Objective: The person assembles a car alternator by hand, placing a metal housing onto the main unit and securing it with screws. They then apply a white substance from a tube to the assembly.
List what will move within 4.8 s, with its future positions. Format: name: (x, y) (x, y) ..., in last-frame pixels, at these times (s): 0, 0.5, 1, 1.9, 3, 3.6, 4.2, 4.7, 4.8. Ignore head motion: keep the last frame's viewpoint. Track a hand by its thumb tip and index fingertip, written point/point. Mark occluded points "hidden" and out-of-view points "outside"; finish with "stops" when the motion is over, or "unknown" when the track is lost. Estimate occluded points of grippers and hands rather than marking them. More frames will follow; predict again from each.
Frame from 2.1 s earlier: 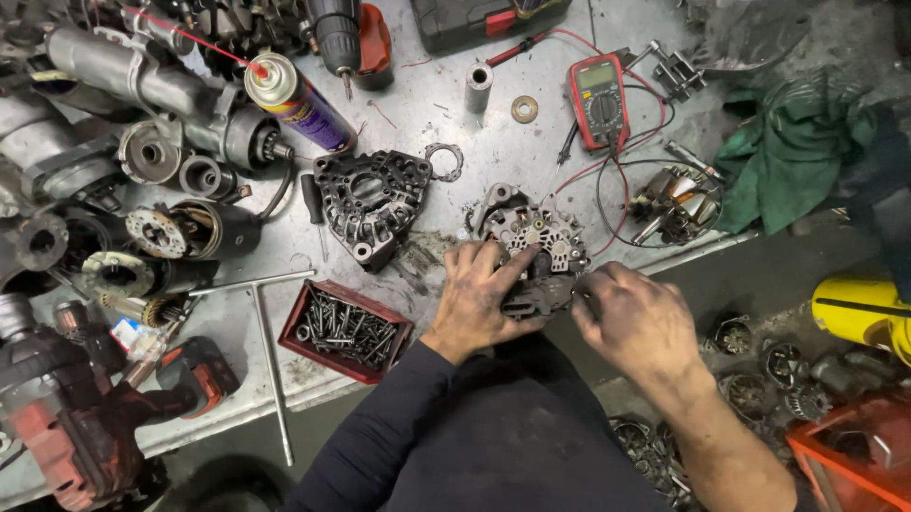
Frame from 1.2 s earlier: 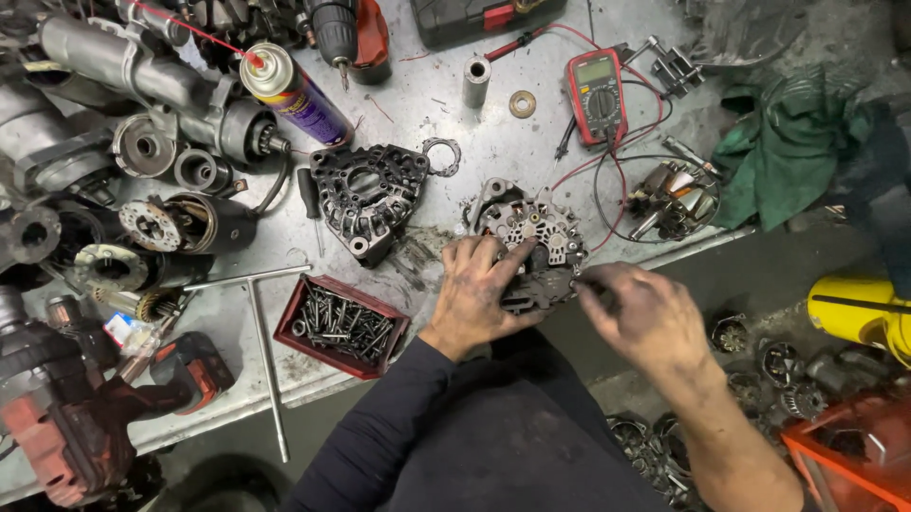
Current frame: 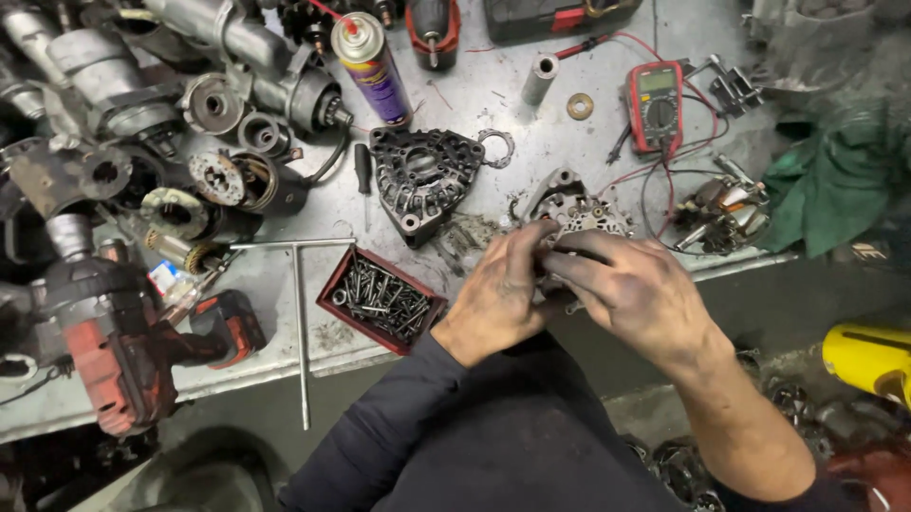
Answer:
alternator main unit: (576, 239) (551, 244) (545, 247) (539, 245) (562, 247) stops
left hand: (551, 302)/(549, 221) (533, 303)/(532, 213) (533, 313)/(533, 224) (537, 309)/(526, 228) (544, 287)/(552, 269) (537, 291)/(552, 271) (540, 290)/(555, 272) stops
right hand: (571, 284)/(552, 260) (568, 281)/(564, 260) (569, 278)/(557, 261) (543, 275)/(528, 221) (592, 314)/(547, 213) stops

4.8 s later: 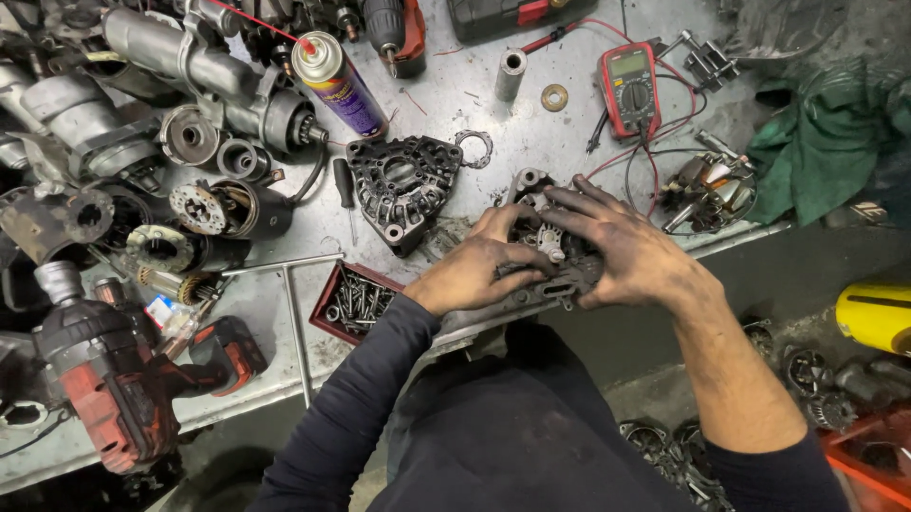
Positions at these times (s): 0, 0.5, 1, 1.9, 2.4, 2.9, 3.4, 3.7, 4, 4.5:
alternator main unit: (551, 245) (552, 245) (559, 239) (551, 239) (543, 232) (541, 227) (530, 234) (527, 241) (540, 241) (542, 244)
left hand: (535, 284)/(545, 270) (537, 283)/(544, 268) (538, 284)/(551, 264) (531, 277)/(531, 261) (583, 306)/(600, 241) (586, 298)/(592, 254) (603, 286)/(597, 263) (603, 299)/(602, 273) (608, 306)/(608, 264) (583, 302)/(585, 265)
right hand: (583, 311)/(531, 207) (586, 308)/(533, 208) (586, 310)/(539, 205) (612, 286)/(625, 202) (609, 285)/(612, 260) (604, 274)/(617, 258) (769, 198)/(788, 198) (781, 172)/(825, 166) (699, 188)/(703, 167) (598, 300)/(599, 274)

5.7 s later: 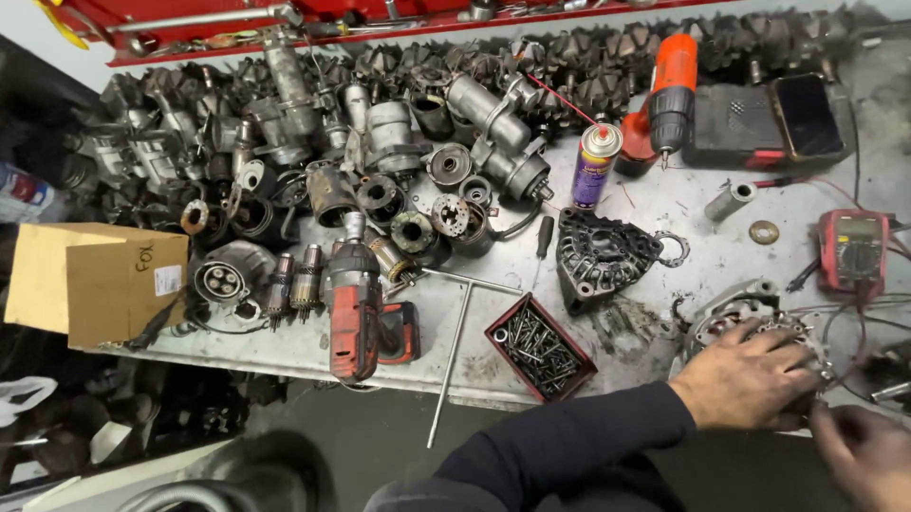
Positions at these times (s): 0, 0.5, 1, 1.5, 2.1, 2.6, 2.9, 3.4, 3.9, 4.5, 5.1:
large brown-handled screwdriver with metal cap: hidden hidden (322, 320) (325, 315) (294, 356) (483, 369) (770, 389) outside (861, 380) (886, 362) outside
left hand: (796, 429)/(820, 381) (560, 470)/(555, 438) (313, 339)/(307, 319) (321, 323)/(321, 320) (294, 366)/(279, 355) unknown
right hand: (814, 416)/(823, 427) (736, 445)/(759, 445) (733, 409)/(751, 396) (727, 443)/(742, 425) (673, 486)/(666, 460) (611, 468)/(610, 429) (723, 447)/(729, 416) (797, 403)/(799, 382) (789, 391)/(802, 379) (789, 393)/(813, 361) (796, 397)/(809, 367)

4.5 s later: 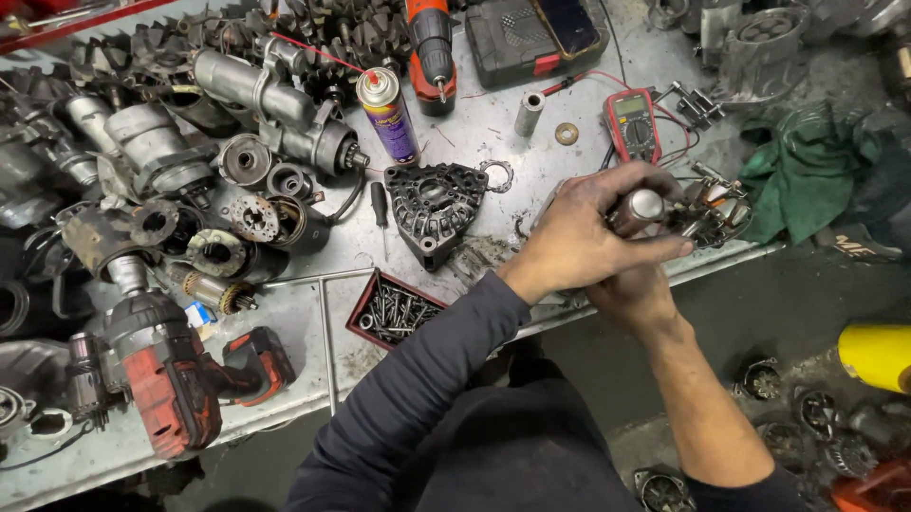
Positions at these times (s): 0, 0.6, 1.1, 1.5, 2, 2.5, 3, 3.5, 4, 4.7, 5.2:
large brown-handled screwdriver with metal cap: (633, 216) (665, 225) (647, 231) (653, 230) (648, 224) (787, 250) (698, 245) (686, 274) (706, 231) (713, 224) (685, 251)
left hand: (684, 251)/(670, 191) (697, 258)/(681, 178) (687, 263)/(662, 121) (663, 265)/(690, 176) (659, 273)/(689, 167) (570, 301)/(573, 240) (541, 308)/(543, 284) (580, 294)/(577, 249) (569, 297)/(582, 229) (572, 297)/(581, 229) (600, 296)/(601, 219)
right hand: (590, 268)/(597, 234) (596, 269)/(596, 241) (589, 265)/(595, 235) (589, 271)/(599, 234) (590, 265)/(587, 237) (670, 262)/(685, 252) (631, 270)/(648, 257) (623, 278)/(629, 256) (619, 265)/(634, 243) (639, 251)/(652, 234) (618, 260)/(648, 245)

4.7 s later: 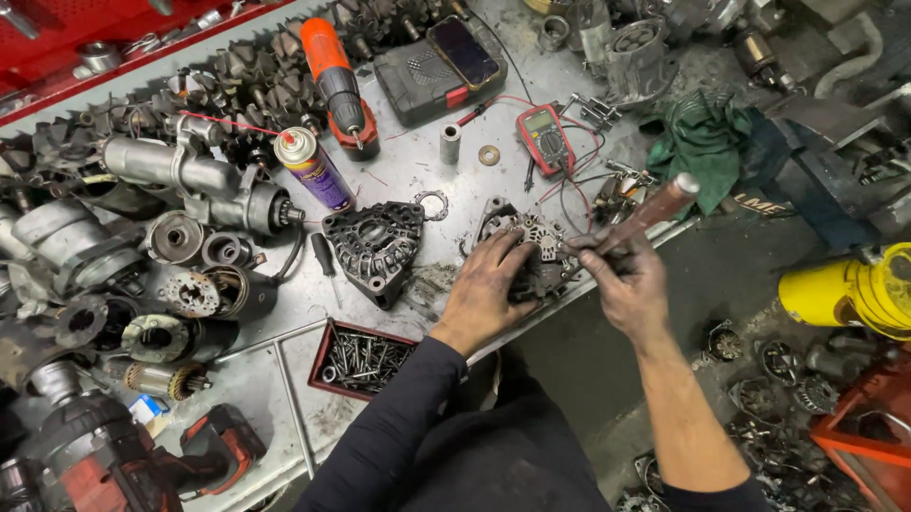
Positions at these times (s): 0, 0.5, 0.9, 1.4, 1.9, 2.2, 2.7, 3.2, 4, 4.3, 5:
large brown-handled screwdriver with metal cap: (643, 218) (626, 246) (637, 238) (632, 238) (628, 231) (631, 226) (624, 227) (598, 226) (632, 227) (618, 230) (609, 222)
left hand: (535, 309)/(530, 243) (558, 303)/(544, 230) (669, 263)/(662, 204) (666, 261)/(662, 210) (660, 268)/(644, 203) (653, 264)/(665, 191) (643, 263)/(650, 193) (647, 261)/(637, 215) (652, 263)/(639, 202) (649, 261)/(634, 208) (636, 264)/(614, 199)
right hand: (586, 254)/(594, 236) (569, 266)/(593, 247) (580, 276)/(587, 240) (585, 276)/(588, 239) (578, 284)/(590, 242) (582, 274)/(587, 240) (576, 276)/(582, 243) (574, 277)/(583, 248) (576, 278)/(591, 238) (576, 276)/(588, 238) (572, 271)/(592, 249)

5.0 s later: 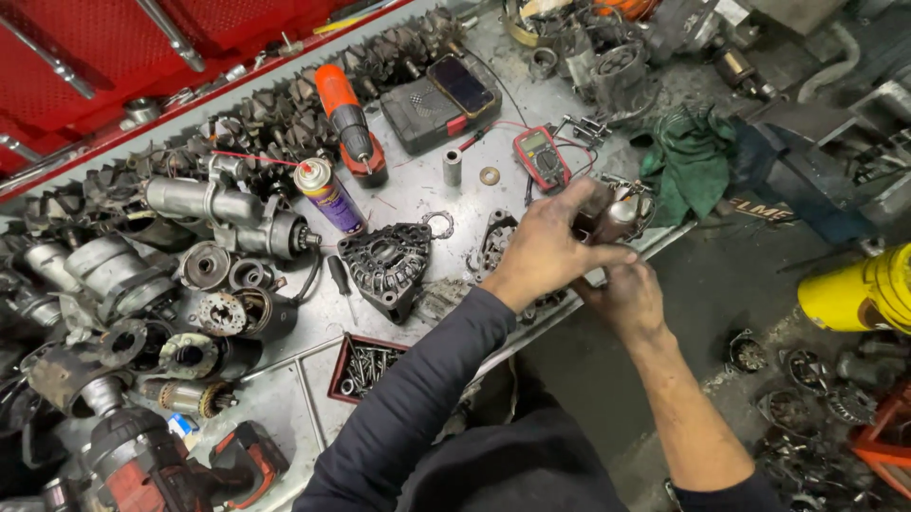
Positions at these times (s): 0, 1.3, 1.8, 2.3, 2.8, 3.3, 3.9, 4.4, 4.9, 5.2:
alternator main unit: (515, 262) (515, 262) (515, 262) (528, 265) (525, 268) (526, 270) (518, 283) stops
large brown-handled screwdriver with metal cap: (608, 228) (586, 229) (570, 232) (642, 243) (616, 242) (586, 267) (626, 244) (607, 241) (587, 240) (587, 227)
left hand: (631, 260)/(606, 202) (605, 261)/(608, 219) (607, 262)/(597, 215) (518, 297)/(518, 243) (553, 318)/(530, 280) (560, 315)/(531, 271) (654, 281)/(615, 216) (632, 273)/(613, 227) (589, 276)/(592, 228) (584, 275)/(591, 233)
right hand: (579, 280)/(597, 258) (567, 281)/(577, 258) (565, 280)/(571, 257) (581, 267)/(588, 254) (564, 284)/(568, 263) (552, 290)/(568, 272) (583, 291)/(593, 266) (629, 262)/(626, 219) (592, 262)/(616, 216) (593, 253)/(622, 215)

